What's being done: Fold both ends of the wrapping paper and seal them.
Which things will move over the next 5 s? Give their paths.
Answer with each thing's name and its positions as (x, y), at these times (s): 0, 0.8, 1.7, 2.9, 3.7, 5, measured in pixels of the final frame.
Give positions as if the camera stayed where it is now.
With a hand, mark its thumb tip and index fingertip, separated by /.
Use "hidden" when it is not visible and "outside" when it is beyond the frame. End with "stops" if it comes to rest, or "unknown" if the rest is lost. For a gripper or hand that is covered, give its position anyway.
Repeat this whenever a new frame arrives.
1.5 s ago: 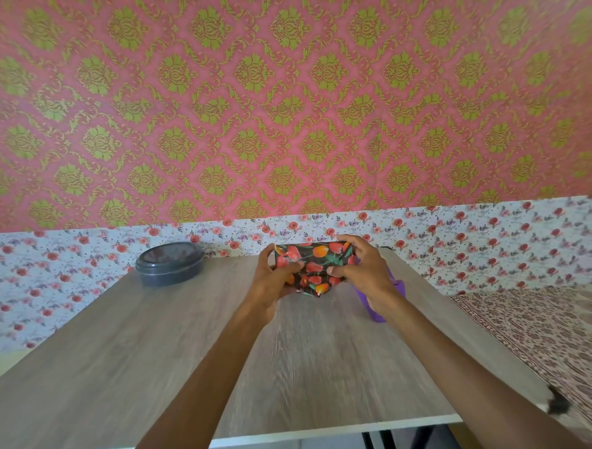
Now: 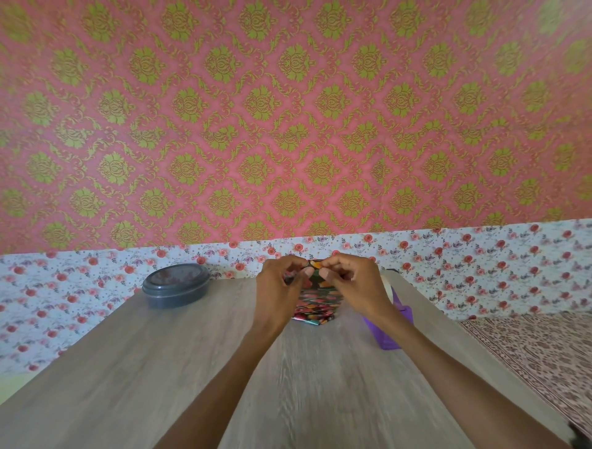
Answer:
box wrapped in tulip-print paper: (315, 296) (316, 294) (317, 296) (316, 300) (318, 315) (326, 310)
left hand: (309, 268)/(312, 268) (308, 264)/(312, 254) (305, 265)/(308, 266) (306, 296)/(304, 263) (325, 340)/(329, 322) (325, 337)/(332, 324)
right hand: (320, 271)/(319, 268) (325, 266)/(321, 255) (325, 267)/(325, 269) (322, 295)/(320, 278) (345, 343)/(342, 330) (389, 299)/(393, 300)

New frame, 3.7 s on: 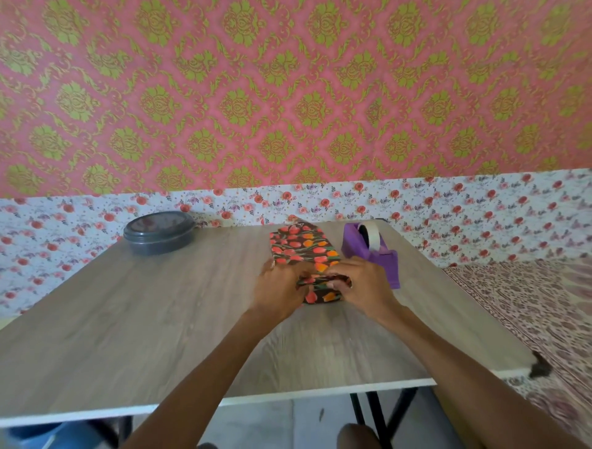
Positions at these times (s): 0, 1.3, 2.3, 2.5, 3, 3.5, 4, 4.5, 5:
box wrapped in tulip-print paper: (303, 258) (313, 254) (315, 255) (316, 254) (315, 255) (315, 255) (313, 254) stops
strip of clear tape: hidden hidden hidden hidden (379, 254) (384, 250) (361, 256) (319, 286) (317, 284)
left hand: (310, 282)/(314, 265) (310, 280)/(318, 267) (312, 282)/(317, 267) (312, 283)/(316, 268) (311, 283)/(314, 268) (311, 283)/(315, 269) (310, 282)/(316, 267) (313, 280)/(306, 251) (313, 282)/(306, 258)
right hand: (329, 285)/(327, 273) (376, 244)/(380, 245) (375, 258)/(378, 259) (376, 257)/(378, 258) (375, 259)/(378, 258) (381, 251)/(384, 252) (356, 263)/(357, 255) (315, 285)/(356, 246) (314, 281)/(355, 245)

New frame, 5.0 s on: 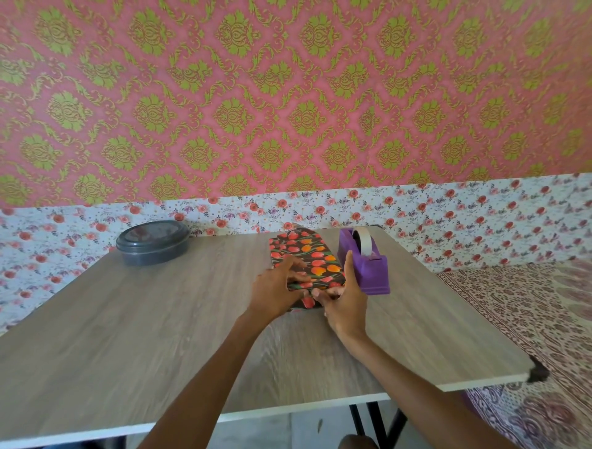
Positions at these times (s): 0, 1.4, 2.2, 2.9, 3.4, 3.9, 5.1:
strip of clear tape: hidden hidden hidden hidden hidden (376, 259) (334, 295)
left hand: (311, 290)/(304, 266) (310, 277)/(310, 275) (308, 278)/(314, 270) (300, 269)/(311, 258) (368, 270)/(356, 268) (369, 269)/(353, 268) (325, 298)/(318, 277)
right hand: (312, 289)/(352, 253) (308, 289)/(332, 266) (312, 292)/(330, 265) (377, 257)/(372, 259) (368, 255)/(375, 257) (373, 261)/(384, 264) (329, 294)/(345, 246)

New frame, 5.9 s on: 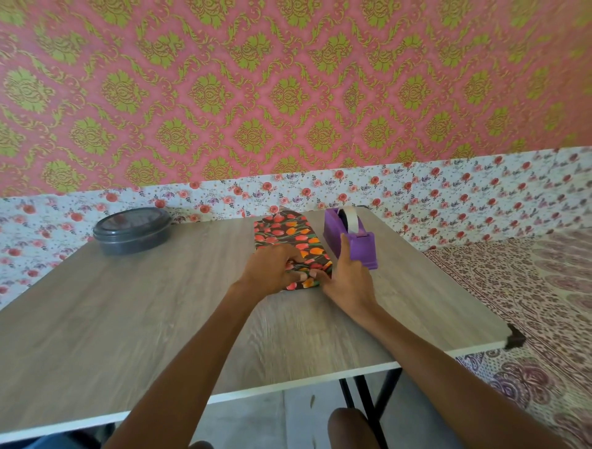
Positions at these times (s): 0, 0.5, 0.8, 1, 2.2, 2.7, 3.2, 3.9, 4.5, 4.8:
strip of clear tape: hidden hidden hidden hidden hidden (369, 255) (318, 262) (289, 243) (280, 260) (273, 281)
left hand: (306, 272)/(301, 256) (312, 267)/(299, 261) (310, 265)/(298, 260) (301, 271)/(301, 257) (358, 248)/(345, 251) (358, 248)/(348, 248) (316, 258)/(320, 253) (267, 250)/(271, 250) (261, 260)/(244, 233) (278, 296)/(276, 259)
right hand: (313, 266)/(345, 234) (310, 282)/(326, 262) (317, 274)/(325, 268) (331, 281)/(330, 278) (361, 235)/(367, 238) (369, 255)/(378, 251) (330, 266)/(322, 264) (299, 239)/(297, 235) (297, 252)/(298, 249) (280, 288)/(281, 286)

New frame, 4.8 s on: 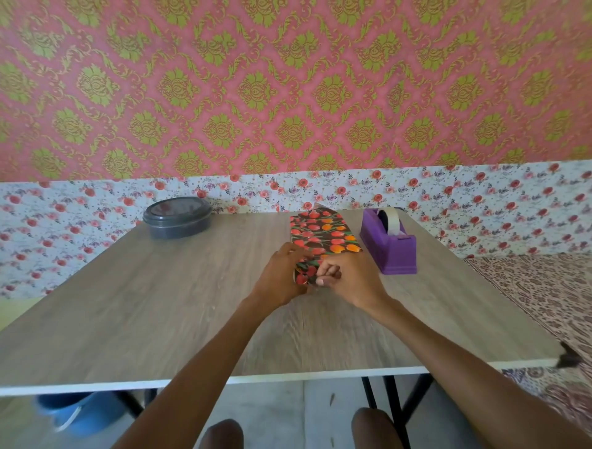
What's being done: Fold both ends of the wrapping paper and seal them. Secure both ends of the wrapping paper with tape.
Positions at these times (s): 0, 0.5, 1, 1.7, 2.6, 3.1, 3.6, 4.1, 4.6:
box wrapped in tulip-print paper: (324, 245) (325, 244) (325, 243) (326, 245) (317, 245) (314, 204) (307, 209) (317, 215) (325, 222)
left hand: (313, 291)/(313, 255) (313, 288)/(310, 258) (308, 280)/(309, 258) (300, 272)/(310, 259) (303, 258)/(303, 257) (288, 239)/(282, 200) (284, 181)/(291, 162) (288, 193)/(296, 195) (305, 207)/(309, 209)
right hand: (317, 282)/(318, 281) (314, 277)/(312, 274) (322, 279)/(324, 258) (323, 276)/(314, 256) (336, 272)/(345, 267) (325, 183)/(338, 177) (320, 214)/(332, 188) (328, 224)/(340, 203) (335, 227)/(345, 208)

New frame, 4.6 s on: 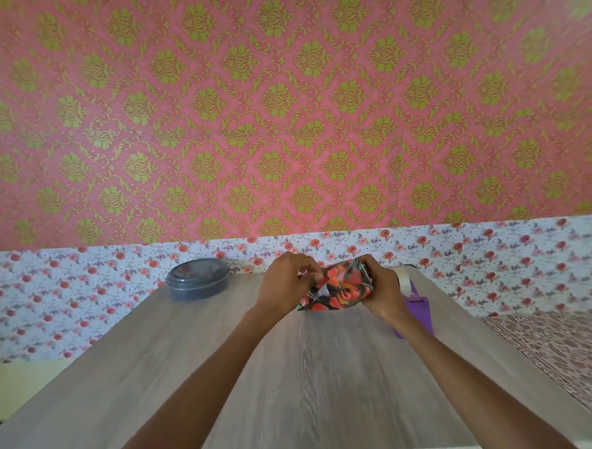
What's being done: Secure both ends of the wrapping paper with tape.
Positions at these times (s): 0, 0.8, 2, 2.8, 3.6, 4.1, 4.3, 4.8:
box wrapped in tulip-print paper: (337, 285) (341, 276) (340, 273) (342, 269) (336, 273) (338, 258) (319, 250) (313, 254)
left hand: (317, 274)/(321, 276) (302, 275)/(337, 271) (299, 270)/(307, 258) (317, 258)/(303, 254) (319, 216)/(328, 219) (321, 276)/(326, 260) (312, 271)/(316, 255) (316, 270)/(310, 266)
right hand: (347, 291)/(355, 273) (347, 288)/(357, 275) (354, 295)/(362, 278) (356, 293)/(364, 276) (357, 273)/(360, 262) (349, 271)/(349, 268) (337, 265)/(330, 255) (321, 269)/(330, 261)

